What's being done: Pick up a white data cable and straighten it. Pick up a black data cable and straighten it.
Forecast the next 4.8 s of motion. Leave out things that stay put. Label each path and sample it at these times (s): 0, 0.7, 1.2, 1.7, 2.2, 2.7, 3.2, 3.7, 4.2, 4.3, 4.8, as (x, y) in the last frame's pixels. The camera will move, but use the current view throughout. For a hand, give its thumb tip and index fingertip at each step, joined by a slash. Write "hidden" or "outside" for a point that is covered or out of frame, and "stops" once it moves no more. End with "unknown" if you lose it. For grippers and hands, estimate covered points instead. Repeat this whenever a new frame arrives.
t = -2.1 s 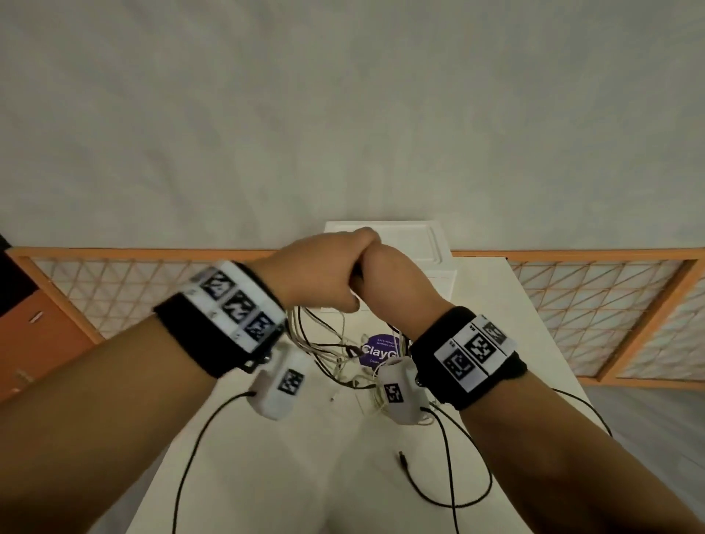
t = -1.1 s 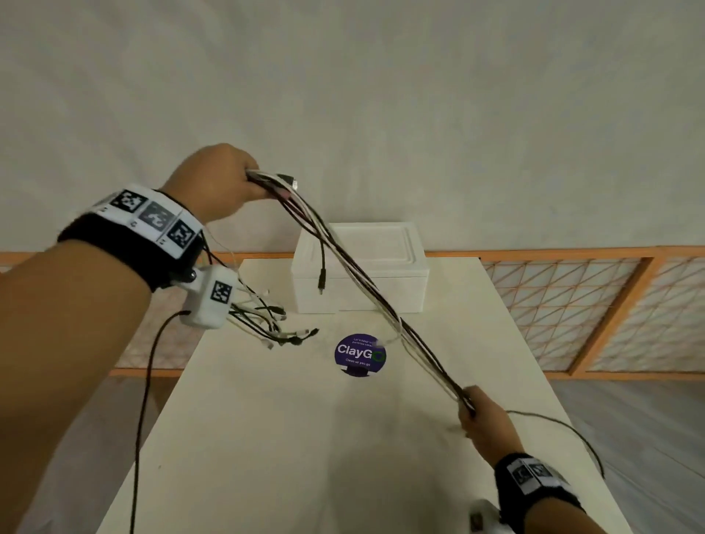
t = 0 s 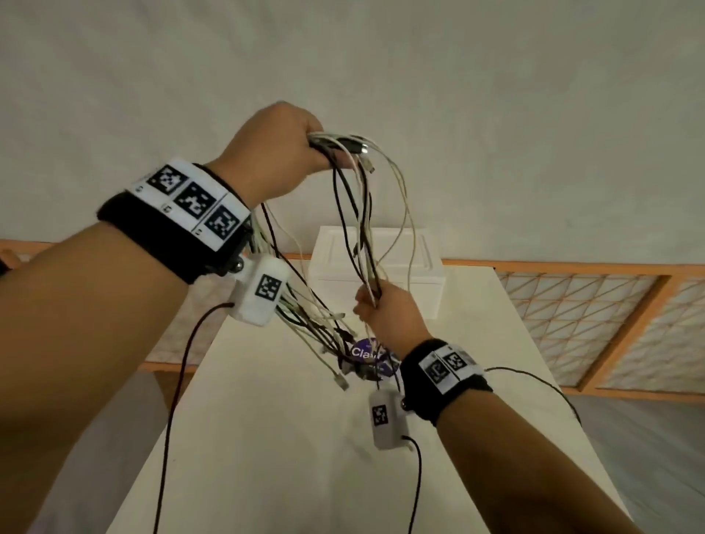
bundle of black and white data cables: (355, 215) (349, 270) (339, 369) (395, 267) (383, 381) (344, 366) (378, 360) (352, 350) (310, 361) (306, 358) (304, 361)
left hand: (358, 160)/(316, 166) (342, 219)/(326, 225) (342, 295)/(344, 263) (317, 315)/(314, 318) (339, 324)/(335, 326) (294, 352)/(286, 355) (292, 359)/(293, 329) (308, 324)/(326, 325) (309, 323)/(307, 331) (310, 328)/(305, 332) (300, 330)/(308, 319)
right hand: (359, 303)/(358, 299) (408, 263)/(416, 227) (348, 278)/(349, 259) (415, 267)/(426, 276) (381, 346)/(379, 272) (321, 361)/(334, 361) (316, 347)/(321, 348) (291, 350)/(289, 334) (288, 305)/(275, 275) (285, 309)/(272, 293) (288, 312)/(289, 308)

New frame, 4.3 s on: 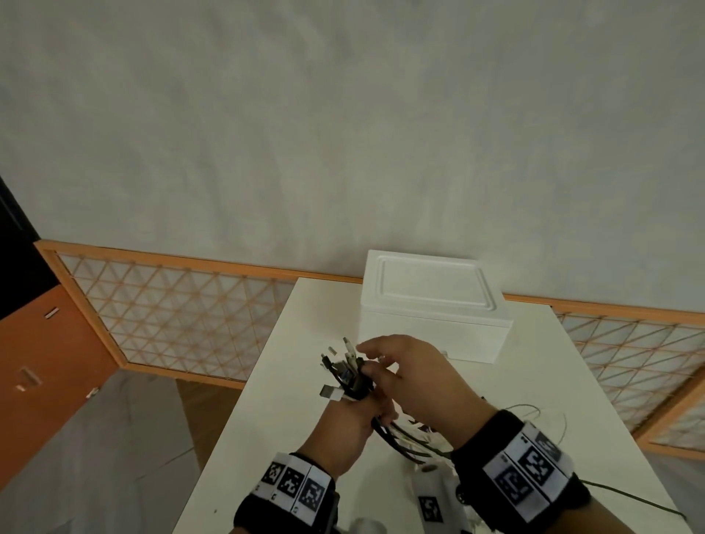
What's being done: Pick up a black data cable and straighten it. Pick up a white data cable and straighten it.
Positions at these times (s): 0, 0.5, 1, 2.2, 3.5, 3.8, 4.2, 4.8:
bundle of black and white data cables: (391, 427) (385, 428) (389, 418) (397, 439) (405, 426) (409, 436) (414, 444) (423, 459)
left hand: (390, 386)/(388, 393) (377, 386)/(387, 375) (381, 378)/(388, 365) (394, 404)/(403, 408) (399, 384)/(413, 390) (406, 404)/(422, 405) (413, 408)/(418, 409) unknown
right hand: (367, 364)/(351, 343) (368, 367)/(370, 363) (377, 358)/(384, 352) (382, 383)/(350, 352) (384, 343)/(370, 320) (374, 347)/(360, 336) (377, 348)/(360, 319) (342, 435)/(332, 346)

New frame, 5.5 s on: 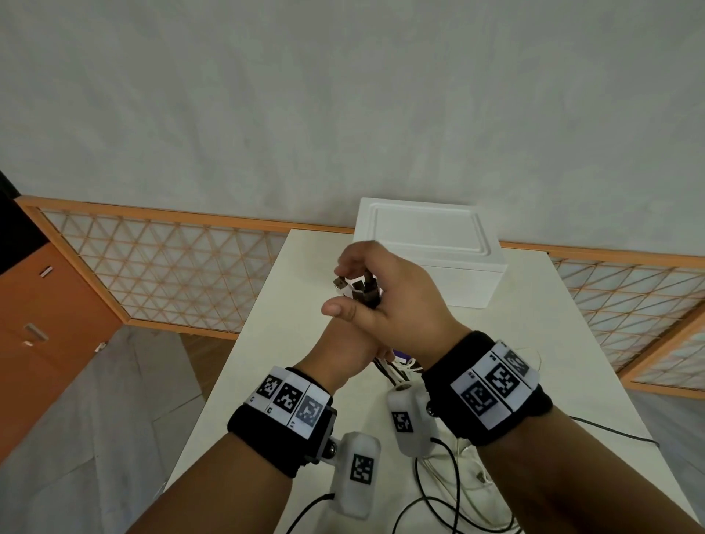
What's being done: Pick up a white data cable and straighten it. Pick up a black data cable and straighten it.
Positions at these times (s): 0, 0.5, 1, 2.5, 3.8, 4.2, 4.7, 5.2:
bundle of black and white data cables: (394, 369) (389, 364) (403, 367) (477, 370) (456, 364) (440, 391) (447, 403) (434, 344)
left hand: (389, 308)/(400, 322) (389, 323)/(398, 335) (382, 283)/(386, 288) (366, 284)/(376, 291) (371, 378)/(398, 295) (395, 397)/(401, 330) (387, 365)/(392, 342) (363, 294)/(348, 304)
right hand: (325, 297)/(338, 259) (333, 273)/(351, 300) (367, 336)/(371, 272) (362, 311)/(359, 313) (371, 349)/(375, 344) (389, 374)/(387, 376) (401, 360)/(406, 367) (444, 370)/(451, 371)

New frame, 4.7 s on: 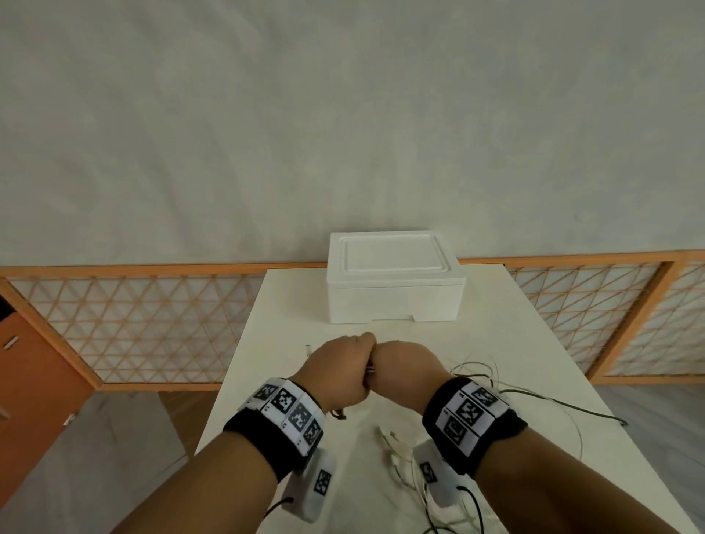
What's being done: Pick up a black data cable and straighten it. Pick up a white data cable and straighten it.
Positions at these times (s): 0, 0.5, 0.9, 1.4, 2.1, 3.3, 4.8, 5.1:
bundle of black and white data cables: (424, 402) (406, 351) (414, 307) (407, 302) (399, 291) (413, 323) (432, 314) (428, 325)
left hand: (367, 376)/(369, 354) (338, 314)/(326, 324) (317, 274)/(316, 276) (303, 270)/(301, 284) (291, 260)/(288, 277) (415, 331)/(405, 320) (459, 365)/(442, 377) (449, 342)/(433, 375)
right hand: (379, 370)/(385, 376) (419, 374)/(424, 373) (461, 342)/(468, 340) (501, 333)/(518, 348) (502, 314)/(514, 323) (420, 328)/(415, 319) (435, 294)/(429, 292) (427, 333)/(423, 289)

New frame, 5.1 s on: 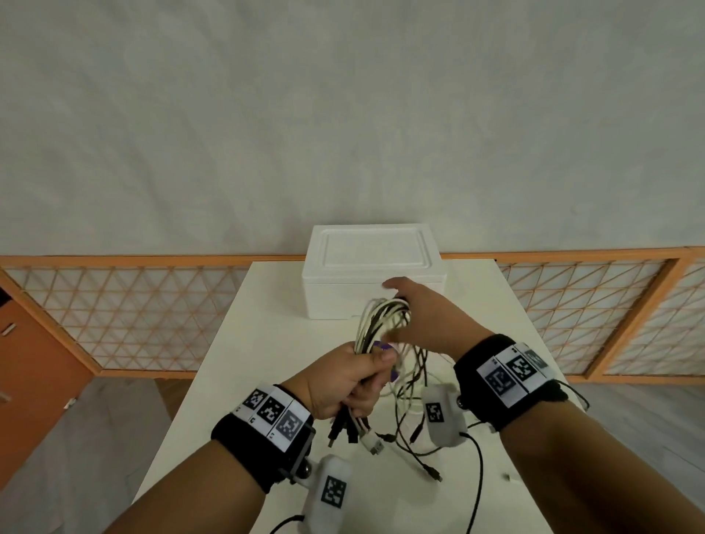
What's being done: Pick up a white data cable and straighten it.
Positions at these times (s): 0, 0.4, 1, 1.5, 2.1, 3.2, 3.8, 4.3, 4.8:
bundle of black and white data cables: (380, 330) (378, 377) (377, 354) (363, 349) (348, 359) (342, 367) (304, 373) (309, 353) (309, 361)
left hand: (396, 350)/(374, 385) (398, 372)/(378, 388) (405, 362)/(431, 329) (382, 332)/(401, 273) (358, 351)/(363, 317) (379, 347)/(378, 373) (325, 353)/(361, 350) (314, 315)/(347, 295) (318, 337)/(352, 313)
right hand: (383, 337)/(383, 290) (387, 357)/(375, 355) (396, 324)/(382, 350) (372, 349)/(355, 345) (379, 382)/(386, 367) (352, 290)/(357, 330) (323, 294)/(316, 343) (325, 374)/(315, 362) (329, 371)/(324, 368)

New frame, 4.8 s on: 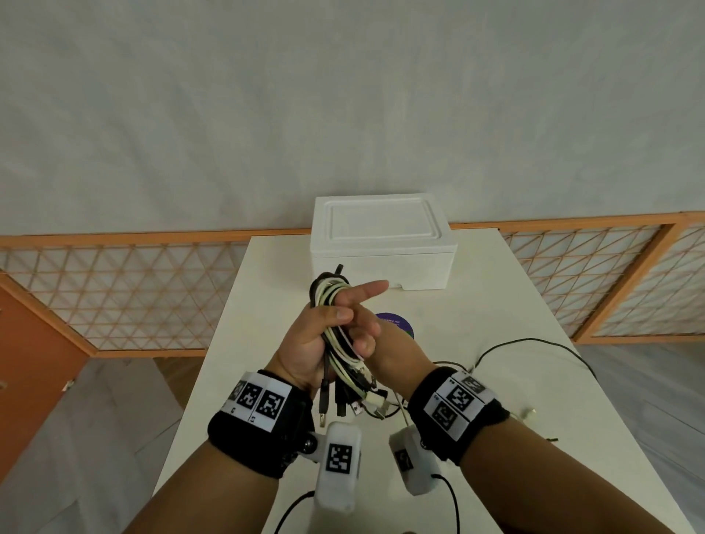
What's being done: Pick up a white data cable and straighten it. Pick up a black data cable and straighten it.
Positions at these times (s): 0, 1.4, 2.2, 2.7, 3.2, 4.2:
bundle of black and white data cables: (339, 336) (311, 325) (307, 328) (299, 323) (320, 339) (321, 353)
left hand: (358, 311)/(389, 286) (312, 294)/(333, 300) (329, 297)/(354, 311) (312, 302)/(341, 307) (329, 297)/(356, 282) (339, 314)/(345, 300)
right hand: (354, 344)/(347, 342) (404, 385)/(401, 336) (319, 322)/(311, 260) (320, 323)/(325, 322) (318, 342)/(315, 340) (340, 392)/(348, 381)

